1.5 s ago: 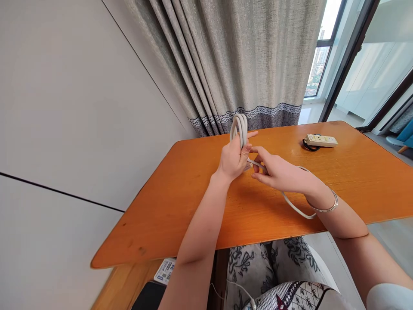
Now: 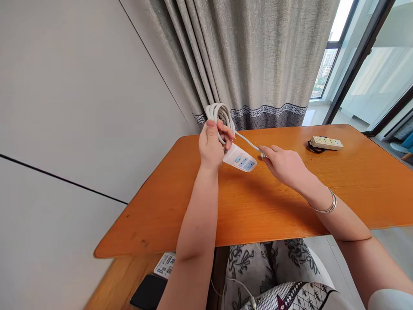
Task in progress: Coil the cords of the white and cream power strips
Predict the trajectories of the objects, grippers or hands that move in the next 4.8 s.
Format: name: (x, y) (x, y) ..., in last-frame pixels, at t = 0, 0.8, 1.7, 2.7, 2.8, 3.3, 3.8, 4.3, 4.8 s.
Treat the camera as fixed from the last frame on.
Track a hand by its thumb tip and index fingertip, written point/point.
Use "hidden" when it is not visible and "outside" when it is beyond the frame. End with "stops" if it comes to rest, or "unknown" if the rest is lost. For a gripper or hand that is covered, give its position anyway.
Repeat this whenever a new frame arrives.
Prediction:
white power strip with white cord: (239, 158) (250, 177) (250, 204) (253, 195) (253, 195) (259, 195) (264, 188) (257, 172) (258, 176)
left hand: (205, 107)/(221, 131) (265, 141)/(261, 152) (253, 144)/(251, 157) (262, 143)/(268, 152) (261, 135)/(268, 154) (244, 124)/(251, 145) (239, 120)/(248, 137) (229, 113)/(235, 130) (270, 141)/(268, 147)
right hand: (264, 157)/(259, 149) (267, 157)/(260, 153) (277, 131)/(268, 145) (277, 131)/(280, 144) (277, 130)/(279, 144) (286, 123)/(270, 140) (273, 126)/(260, 129) (266, 165)/(262, 146) (265, 170)/(260, 174)

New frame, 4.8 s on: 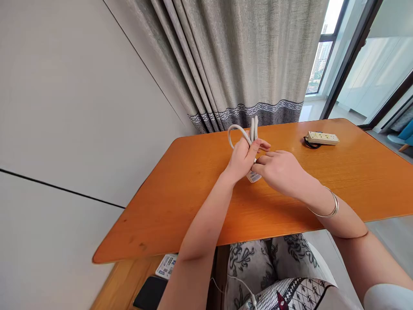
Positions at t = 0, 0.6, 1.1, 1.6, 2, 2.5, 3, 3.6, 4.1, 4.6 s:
white power strip with white cord: (254, 175) (255, 188) (258, 190) (248, 178) (246, 173) (250, 174) (259, 176) (257, 175) (259, 166) (258, 169)
left hand: (264, 139)/(262, 145) (270, 156)/(263, 153) (240, 125)/(242, 143) (249, 133)/(253, 132) (247, 141)/(251, 130) (244, 152)/(252, 130) (246, 136)/(253, 125) (245, 127)/(250, 125) (261, 154)/(261, 138) (252, 129)/(251, 123)
right hand: (260, 168)/(255, 173) (257, 153)/(252, 126) (269, 117)/(252, 130) (267, 118)/(266, 141) (267, 115)/(268, 139) (269, 114)/(269, 140) (268, 115)/(263, 137) (279, 119)/(265, 135) (289, 114)/(274, 130) (282, 115)/(269, 132)

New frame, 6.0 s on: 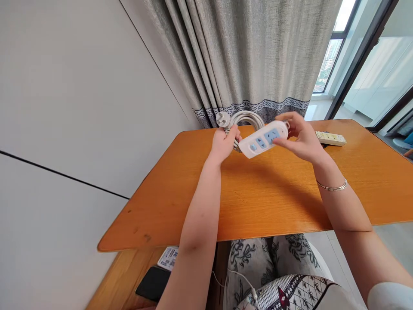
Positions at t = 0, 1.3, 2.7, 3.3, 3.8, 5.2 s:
white power strip with white cord: (263, 139) (265, 134) (361, 168) (359, 170) stops
left hand: (239, 124)/(236, 136) (232, 128)/(248, 137) (263, 166)/(263, 164) (266, 170)/(266, 169) (262, 170)/(265, 166) (262, 173)/(258, 162)
right hand: (269, 140)/(271, 121) (266, 131)/(268, 131) (361, 167)/(365, 170) (359, 172)/(376, 164) (266, 175)/(262, 165) (263, 178)/(263, 165)

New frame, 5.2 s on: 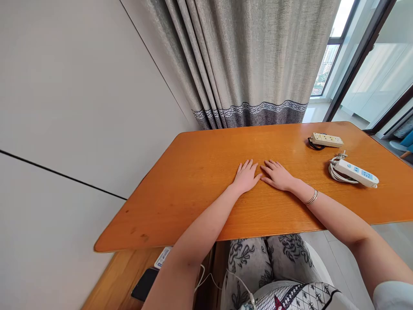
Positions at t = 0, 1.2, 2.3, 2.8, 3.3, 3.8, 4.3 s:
white power strip with white cord: (356, 173) (350, 169) (301, 175) (296, 180) (304, 174) (317, 174) (321, 174)
left hand: (261, 174)/(256, 163) (262, 173)/(258, 163) (263, 169)/(255, 170) (223, 146)/(226, 155) (198, 147)/(195, 150) (153, 148)/(154, 149) (166, 158)/(147, 145)
right hand: (261, 179)/(261, 166) (347, 170)/(350, 160) (302, 168)/(297, 169) (299, 171)/(292, 180) (308, 168)/(300, 173) (322, 178)/(318, 168) (327, 176)/(322, 166)

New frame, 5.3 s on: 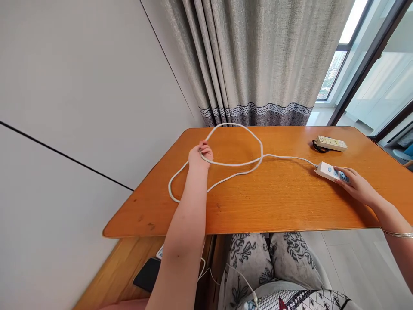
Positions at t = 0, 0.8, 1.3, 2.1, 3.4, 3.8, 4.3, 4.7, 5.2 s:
white power strip with white cord: (332, 173) (359, 171) (369, 172) (376, 162) stops
cream power strip with black cord: (331, 144) (331, 144) (331, 144) (327, 141) (323, 145) (378, 156) (397, 177) (400, 176) (388, 175)
left hand: (205, 142)/(201, 144) (209, 141)/(203, 139) (229, 157)/(236, 151) (222, 151)/(226, 150) (245, 147)/(229, 127) (200, 134)/(213, 120) (184, 128)/(196, 121) (197, 136)/(212, 142) (195, 140)/(213, 147)
right hand: (336, 178)/(333, 168) (363, 174)/(361, 167) (345, 167)/(339, 162) (327, 146)/(324, 134) (313, 153)/(320, 128) (366, 161)/(372, 146) (391, 180)/(386, 172) (390, 181)/(376, 173) (386, 181)/(371, 171)

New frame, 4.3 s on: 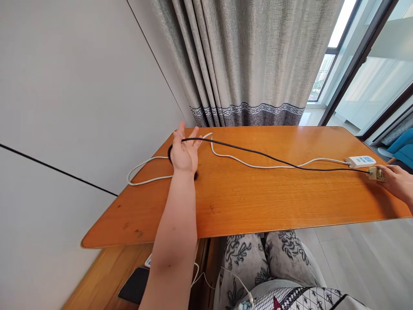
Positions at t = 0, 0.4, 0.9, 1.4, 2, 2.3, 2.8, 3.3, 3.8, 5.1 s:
white power strip with white cord: (361, 161) (361, 161) (361, 161) (361, 161) (362, 161) (356, 162) (335, 170) (293, 178) (301, 174) (250, 158)
cream power strip with black cord: (381, 174) (384, 173) (373, 172) (377, 172) (377, 173) (375, 173) (348, 176) (321, 182) (317, 187) (229, 196)
left hand: (173, 129)/(187, 121) (188, 137)/(204, 143) (185, 142)/(205, 149) (245, 165)/(249, 157) (246, 167)/(246, 153) (236, 157)/(235, 156) (267, 169)/(277, 154) (271, 170)/(272, 171) (296, 176)/(290, 180) (223, 140)/(225, 144)
right hand: (376, 177)/(372, 169) (375, 178)/(363, 170) (372, 178)/(359, 169) (287, 169)/(285, 158) (263, 163)/(262, 165) (268, 123)/(269, 128) (253, 47)/(245, 76) (285, 45)/(283, 59) (286, 49)/(282, 62) (291, 164)/(292, 165)

